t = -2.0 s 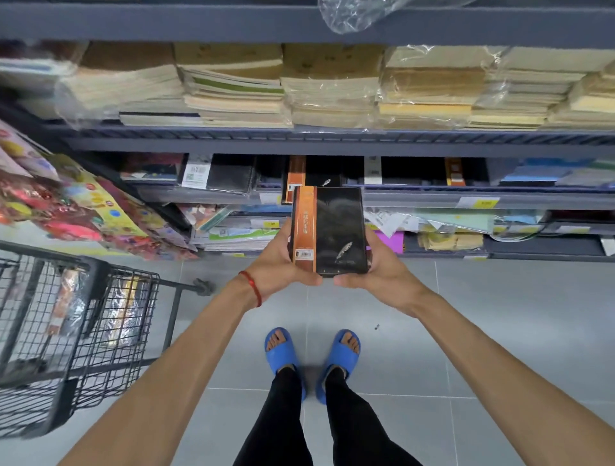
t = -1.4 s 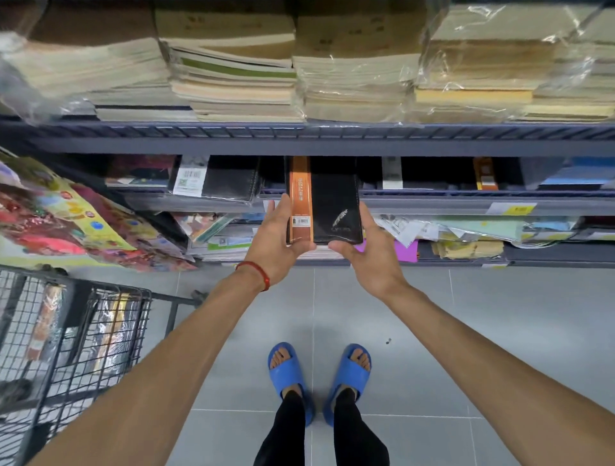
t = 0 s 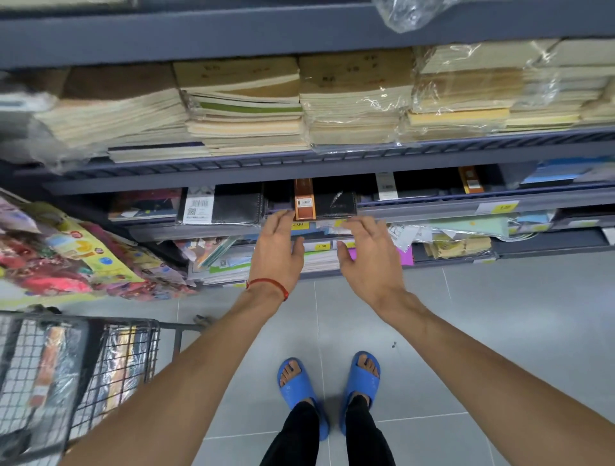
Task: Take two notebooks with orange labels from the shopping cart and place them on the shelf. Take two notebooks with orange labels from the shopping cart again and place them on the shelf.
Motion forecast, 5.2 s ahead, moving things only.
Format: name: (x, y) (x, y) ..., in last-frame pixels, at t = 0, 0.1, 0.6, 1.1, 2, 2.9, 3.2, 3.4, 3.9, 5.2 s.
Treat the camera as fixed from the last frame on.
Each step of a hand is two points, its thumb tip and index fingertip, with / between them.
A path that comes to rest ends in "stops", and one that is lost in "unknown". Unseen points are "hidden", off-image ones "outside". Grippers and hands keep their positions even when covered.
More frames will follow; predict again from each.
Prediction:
black notebook with orange label: (58, 365) (58, 365) (58, 365) (58, 365) (58, 365) (58, 365) (58, 365) (55, 365) (30, 367) outside
black notebook with orange label: hidden hidden hidden hidden hidden hidden hidden hidden (43, 370) (17, 400)
left hand: (298, 240)/(292, 213) (292, 253)/(288, 227) (238, 414)/(231, 378) outside outside outside (6, 400)/(4, 377) (44, 385)/(35, 366) (20, 385)/(7, 370) outside
right hand: (344, 246)/(345, 227) (343, 259)/(341, 240) (293, 398)/(295, 368) outside outside outside outside/(19, 395) (23, 399)/(39, 388) (31, 392)/(49, 380) (17, 416)/(29, 409)

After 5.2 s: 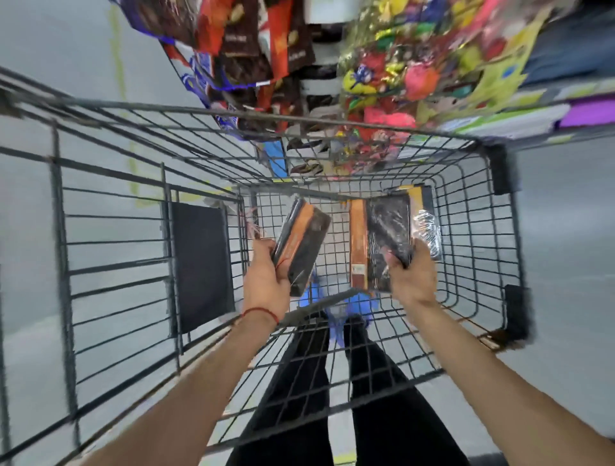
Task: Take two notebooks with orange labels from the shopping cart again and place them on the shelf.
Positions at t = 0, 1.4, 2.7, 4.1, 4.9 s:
black notebook with orange label: (301, 245) outside outside outside outside
black notebook with orange label: (381, 242) outside outside hidden hidden
left hand: (282, 261)/(276, 245) outside outside outside outside
right hand: (389, 255)/(400, 248) outside outside outside outside

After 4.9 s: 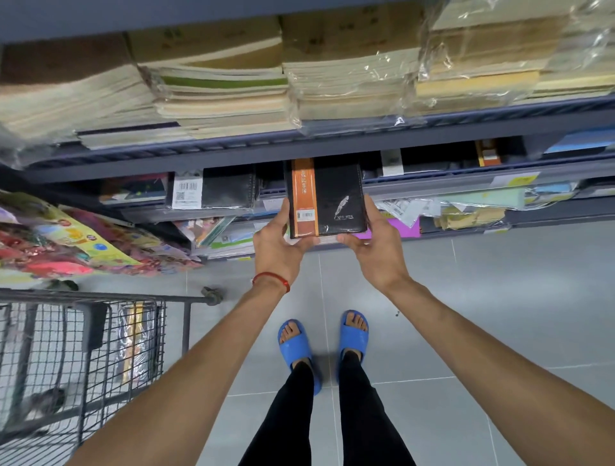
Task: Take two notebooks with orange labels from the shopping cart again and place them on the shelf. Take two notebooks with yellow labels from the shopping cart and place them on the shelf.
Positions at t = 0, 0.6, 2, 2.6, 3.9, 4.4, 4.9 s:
black notebook with orange label: (327, 195) (323, 179) (321, 171) stops
black notebook with yellow label: (133, 341) (133, 341) (133, 341) (133, 341) (133, 341) (133, 337) (66, 349)
left hand: (320, 240)/(291, 199) (314, 205)/(282, 172) outside outside (86, 366)/(87, 350) (124, 357)/(111, 344) (48, 361)/(44, 349)
right hand: (340, 237)/(355, 192) (332, 201)/(360, 172) outside outside (42, 397)/(65, 372) (79, 391)/(92, 380) (71, 390)/(88, 370)

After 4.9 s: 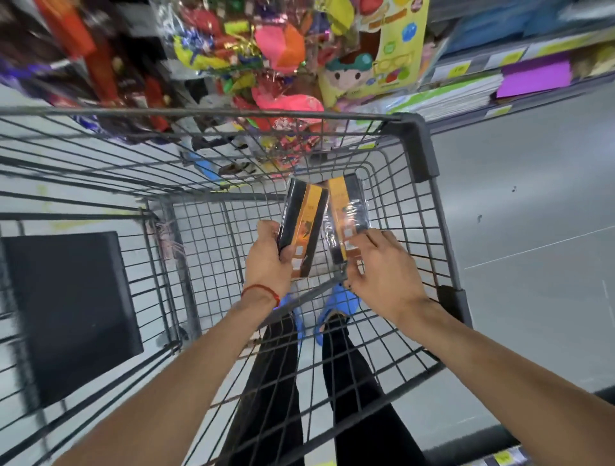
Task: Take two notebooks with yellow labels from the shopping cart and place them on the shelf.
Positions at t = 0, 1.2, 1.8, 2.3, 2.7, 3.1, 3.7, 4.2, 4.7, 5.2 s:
black notebook with yellow label: (303, 228) (273, 241) (274, 247) (302, 257) (476, 283) outside outside outside outside outside
black notebook with yellow label: (346, 216) (341, 234) (329, 255) (403, 275) outside outside outside outside outside outside
left hand: (287, 243)/(279, 230) (255, 254)/(249, 238) (251, 259)/(255, 242) (277, 280)/(262, 249) (479, 322)/(435, 276) outside outside outside outside outside
right hand: (353, 260)/(353, 240) (339, 258)/(371, 230) (330, 270)/(338, 264) (408, 303)/(406, 289) outside outside outside outside outside outside

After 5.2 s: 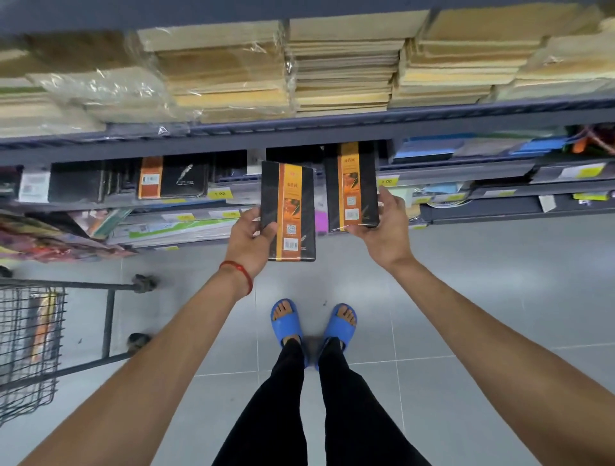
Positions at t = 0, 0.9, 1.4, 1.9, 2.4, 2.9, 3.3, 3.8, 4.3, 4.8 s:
black notebook with yellow label: (288, 211) (329, 197) (356, 180) (356, 174) (349, 163) (345, 158) stops
black notebook with yellow label: (351, 186) (364, 163) hidden hidden hidden hidden hidden hidden hidden hidden
left hand: (273, 223)/(275, 211) (315, 209)/(310, 201) (361, 214)/(339, 185) (353, 209)/(339, 174) (343, 187)/(323, 158) (332, 198)/(321, 168) (298, 253)/(291, 227) (197, 407)/(170, 377) outside outside
right hand: (341, 229)/(360, 196) (363, 208)/(360, 201) (354, 227)/(367, 189) (358, 210)/(368, 174) (354, 188)/(367, 155) (362, 207)/(369, 185) (334, 261)/(348, 242) (233, 398)/(256, 354) outside outside

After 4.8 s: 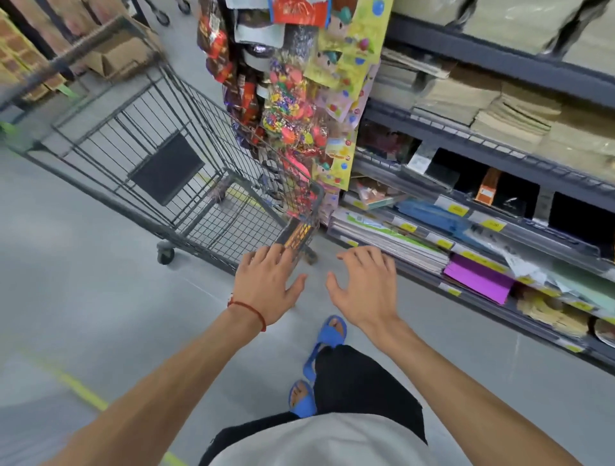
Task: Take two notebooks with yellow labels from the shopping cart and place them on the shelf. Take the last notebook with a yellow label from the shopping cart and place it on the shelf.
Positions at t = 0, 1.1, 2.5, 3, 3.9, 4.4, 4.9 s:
black notebook with yellow label: (298, 236) (298, 236) (270, 225) (255, 201) (393, 300) (520, 314) (614, 303)
left hand: (304, 273)/(288, 260) (240, 207)/(242, 203) (248, 222)/(252, 222) (231, 193)/(234, 182) (370, 298)/(377, 292) (504, 312)/(507, 295) outside/(602, 283)
right hand: (333, 273)/(343, 262) (258, 213)/(266, 215) (259, 220)/(277, 219) (244, 207)/(263, 197) (396, 327)/(414, 315) (517, 342)/(561, 325) outside

